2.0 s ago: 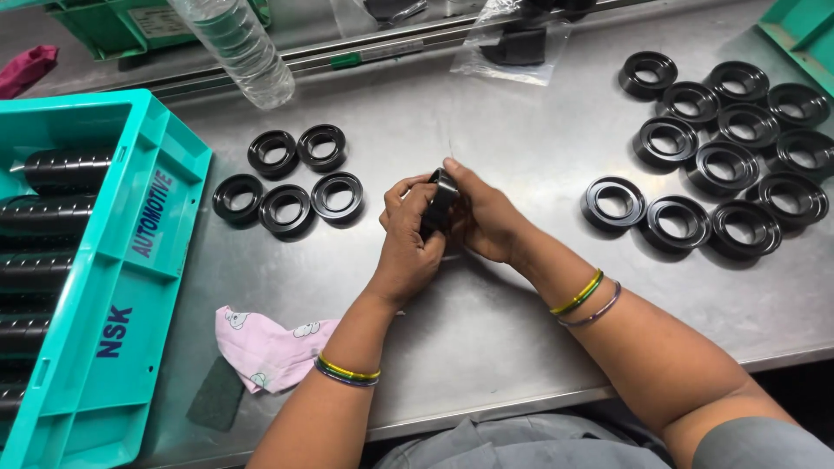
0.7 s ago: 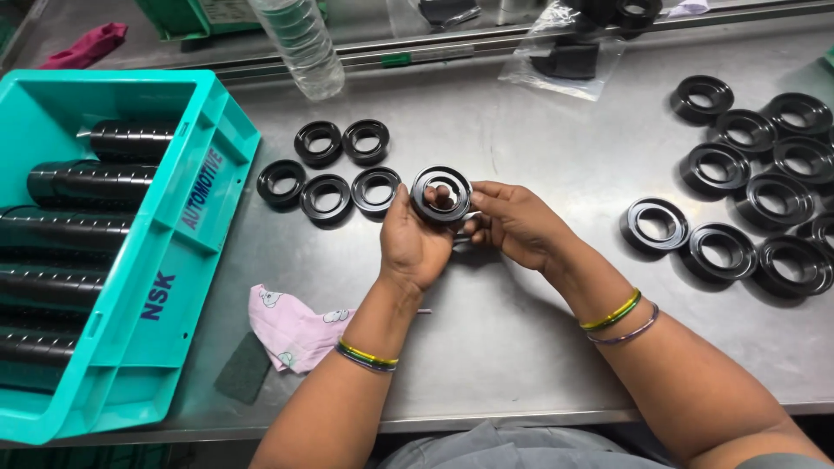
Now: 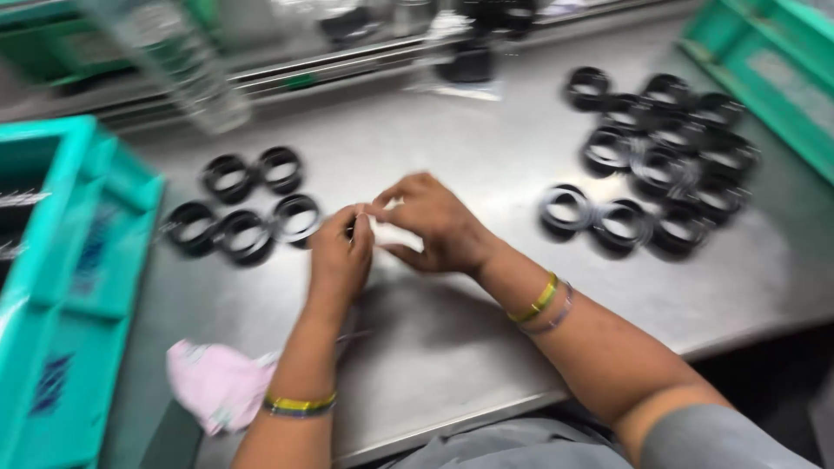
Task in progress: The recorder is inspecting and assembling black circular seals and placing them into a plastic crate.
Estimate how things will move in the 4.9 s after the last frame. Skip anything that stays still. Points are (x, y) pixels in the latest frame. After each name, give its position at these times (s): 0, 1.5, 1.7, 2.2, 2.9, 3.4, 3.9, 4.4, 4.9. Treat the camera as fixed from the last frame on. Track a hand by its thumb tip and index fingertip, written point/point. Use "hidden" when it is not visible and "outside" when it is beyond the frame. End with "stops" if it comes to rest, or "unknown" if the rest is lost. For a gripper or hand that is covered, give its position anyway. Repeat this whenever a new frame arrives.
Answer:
black circular seal: (352, 232) (299, 245) stops
black circular seal: (607, 151) (382, 227) (381, 232) (388, 231) (394, 218) (393, 217) (382, 224) (378, 222) (383, 228)
left hand: (359, 216)/(366, 211) (396, 251)/(393, 209) (397, 253)/(396, 210) (401, 248)/(401, 213) (413, 236)/(409, 211) (406, 230)/(413, 221) (378, 215)/(402, 226) (402, 246)/(404, 224) (401, 257)/(405, 224)
right hand: (394, 225)/(382, 195) (390, 209)/(384, 199) (398, 200)/(380, 202) (406, 189)/(383, 217) (419, 179)/(402, 237) (411, 183)/(393, 231) (410, 185)/(389, 228) (377, 242)/(389, 188) (404, 187)/(410, 217)

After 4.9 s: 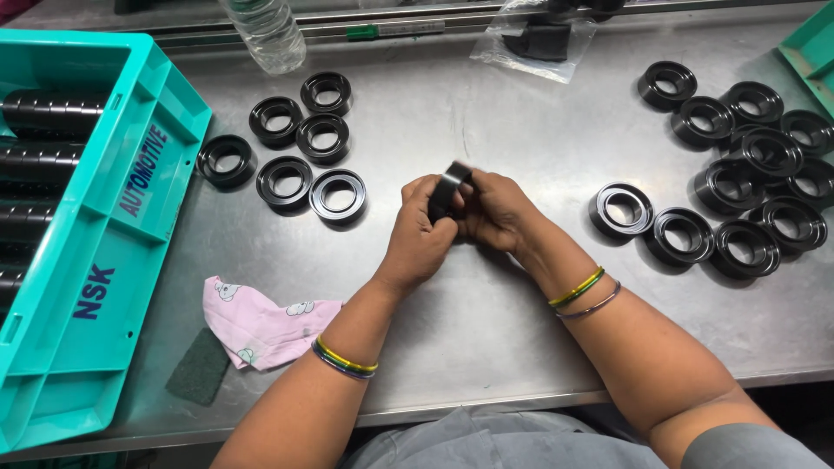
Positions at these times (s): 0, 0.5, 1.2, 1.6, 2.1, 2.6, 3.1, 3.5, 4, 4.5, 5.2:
black circular seal: (448, 190) (442, 186) (433, 189) (436, 187) (435, 186) (446, 186) (435, 190) (444, 187) (451, 191) (449, 185) (426, 185)
left hand: (448, 226)/(458, 193) (438, 206)/(455, 204) (432, 206)/(439, 215) (434, 208)/(446, 212) (433, 203)/(442, 210) (445, 206)/(466, 199) (435, 195)/(447, 210) (453, 221)/(454, 181) (449, 223)/(458, 179) (447, 218)/(460, 177) (392, 166)/(414, 178)
right hand: (464, 154)/(463, 188) (459, 159)/(442, 199) (449, 167)/(434, 204) (449, 164)/(434, 202) (447, 165)/(432, 202) (456, 155)/(448, 202) (444, 174)/(429, 194) (449, 189)/(442, 169) (473, 178)/(453, 179) (469, 150)/(436, 160) (422, 188)/(431, 166)

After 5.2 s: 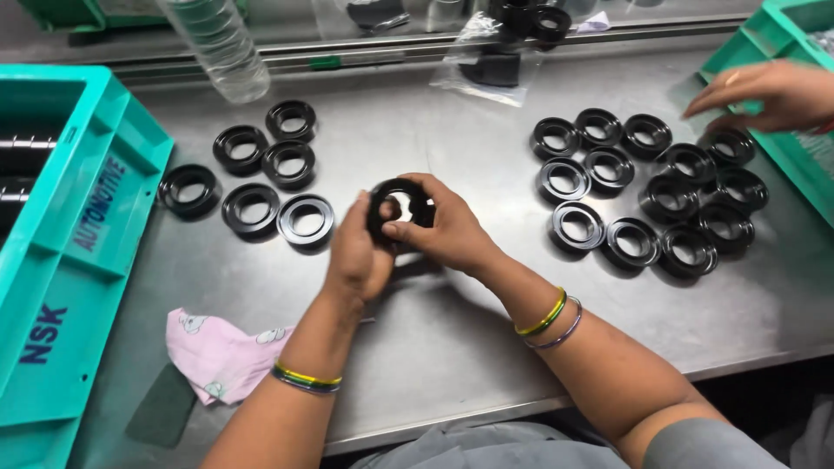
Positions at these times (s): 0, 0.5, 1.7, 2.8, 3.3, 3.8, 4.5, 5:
black circular seal: (400, 212) (401, 212) (361, 191) (361, 191) (361, 191) (361, 191) (376, 162) (365, 150)
black circular seal: (554, 138) (554, 138) (447, 220) (435, 215) (401, 208) (401, 213) (385, 222) (374, 228)
black circular seal: (563, 180) (563, 180) (563, 180) (563, 180) (563, 180) (563, 180) (519, 190) (451, 222)
left hand: (367, 195)/(388, 206) (372, 187)/(410, 188) (446, 245)/(451, 219) (430, 247)/(442, 206) (377, 200)/(395, 206) (363, 193)/(396, 192) (426, 226)/(414, 198) (444, 247)/(449, 216)
right hand: (397, 215)/(405, 194) (460, 195)/(458, 171) (438, 226)/(441, 181) (443, 215)/(434, 191) (437, 215)/(419, 213) (411, 232)/(415, 191) (490, 204)/(488, 173) (470, 187)/(456, 183)

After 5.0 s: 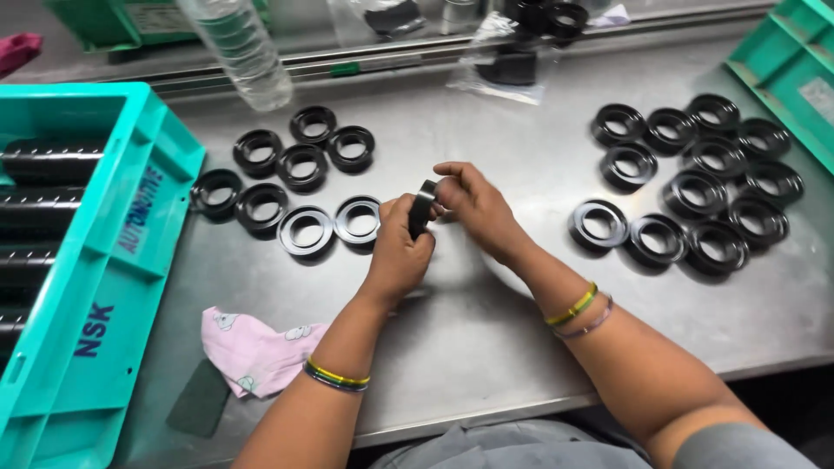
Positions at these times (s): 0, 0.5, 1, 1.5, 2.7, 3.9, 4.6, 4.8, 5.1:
black circular seal: (422, 210) (426, 204) (424, 201) (399, 203) (347, 185) stops
black circular seal: (628, 165) (628, 165) (628, 165) (628, 165) (504, 188) (433, 213) (414, 217) (423, 223) (407, 218)
left hand: (429, 238)/(432, 207) (431, 237)/(437, 202) (424, 238)/(429, 193) (388, 203)/(397, 201) (428, 236)/(413, 195) (429, 244)/(435, 201) (397, 209)/(414, 206) (374, 201)/(410, 214) (366, 197)/(391, 218)
right hand: (448, 177)/(435, 174) (427, 199)/(420, 173) (429, 188)/(412, 182) (440, 184)/(420, 197) (507, 160)/(500, 157) (442, 189)/(422, 181) (445, 199)/(430, 210) (432, 201)/(426, 212) (424, 241)/(416, 204)

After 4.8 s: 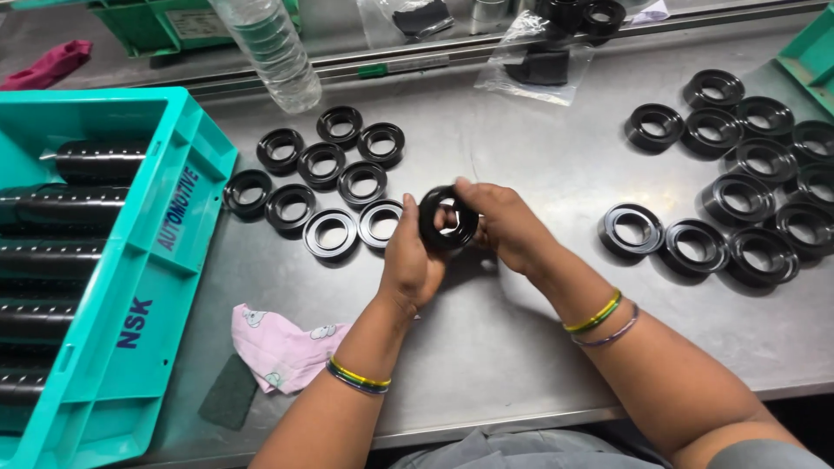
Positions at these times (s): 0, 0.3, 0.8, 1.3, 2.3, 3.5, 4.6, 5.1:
black circular seal: (383, 224) (383, 224) (383, 224) (383, 224) (383, 224) (383, 224) (388, 218) (348, 233)
black circular seal: (447, 219) (431, 214) (459, 201) (425, 171) (425, 171) (425, 171) (425, 171) (416, 175)
black circular seal: (654, 126) (654, 126) (654, 126) (660, 110) (470, 203) (458, 193) (422, 180) (409, 173)
left hand: (397, 197)/(433, 209) (390, 193)/(415, 213) (374, 183)/(376, 177) (415, 191)/(411, 183) (486, 236)/(486, 211) (459, 234)/(463, 197) (412, 223)/(383, 220) (375, 249)/(360, 245)
right hand: (456, 196)/(449, 208) (447, 237)/(439, 199) (456, 223)/(454, 204) (614, 147)/(650, 108) (486, 153)/(471, 173) (456, 192)/(443, 171) (437, 205)/(434, 184) (427, 199)/(419, 176)

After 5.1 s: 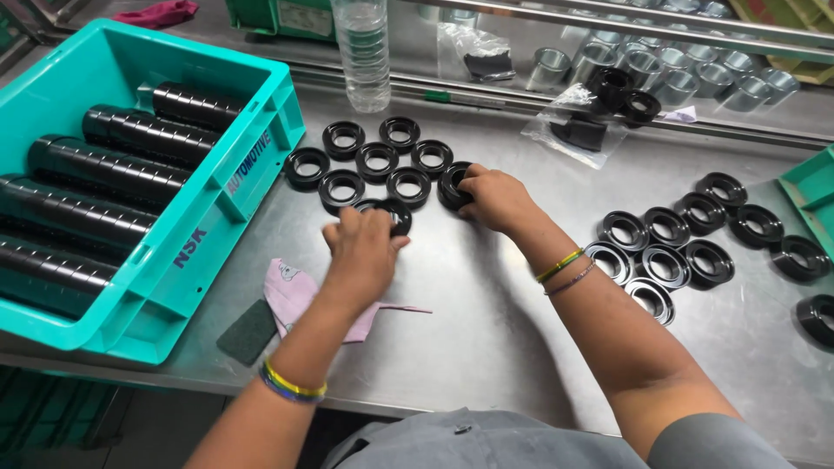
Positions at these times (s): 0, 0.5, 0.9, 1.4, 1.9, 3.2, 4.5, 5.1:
black circular seal: (367, 218) (357, 214) (352, 209) (200, 13) hidden hidden hidden hidden
black circular seal: (391, 219) (362, 217) (358, 202) (208, 12) hidden hidden hidden hidden
black circular seal: (456, 190) (430, 159) (421, 152) (446, 172) (446, 162) stops
black circular seal: (461, 182) (433, 149) (419, 141) (445, 158) stops
black circular seal: (341, 190) (341, 190) (341, 190) (341, 190) (341, 190) (323, 166) hidden hidden
left hand: (409, 241)/(395, 234) (375, 237)/(386, 204) (375, 217)/(362, 194) outside (127, 49)/(100, 45) (333, 179)/(344, 162) (112, 54)/(90, 41) (290, 73)/(283, 73)
right hand: (462, 213)/(460, 191) (434, 174)/(435, 158) (423, 180)/(420, 156) (442, 195)/(444, 173) (441, 188)/(446, 168) (445, 191)/(450, 170) (439, 189)/(447, 165) (440, 191)/(449, 172)

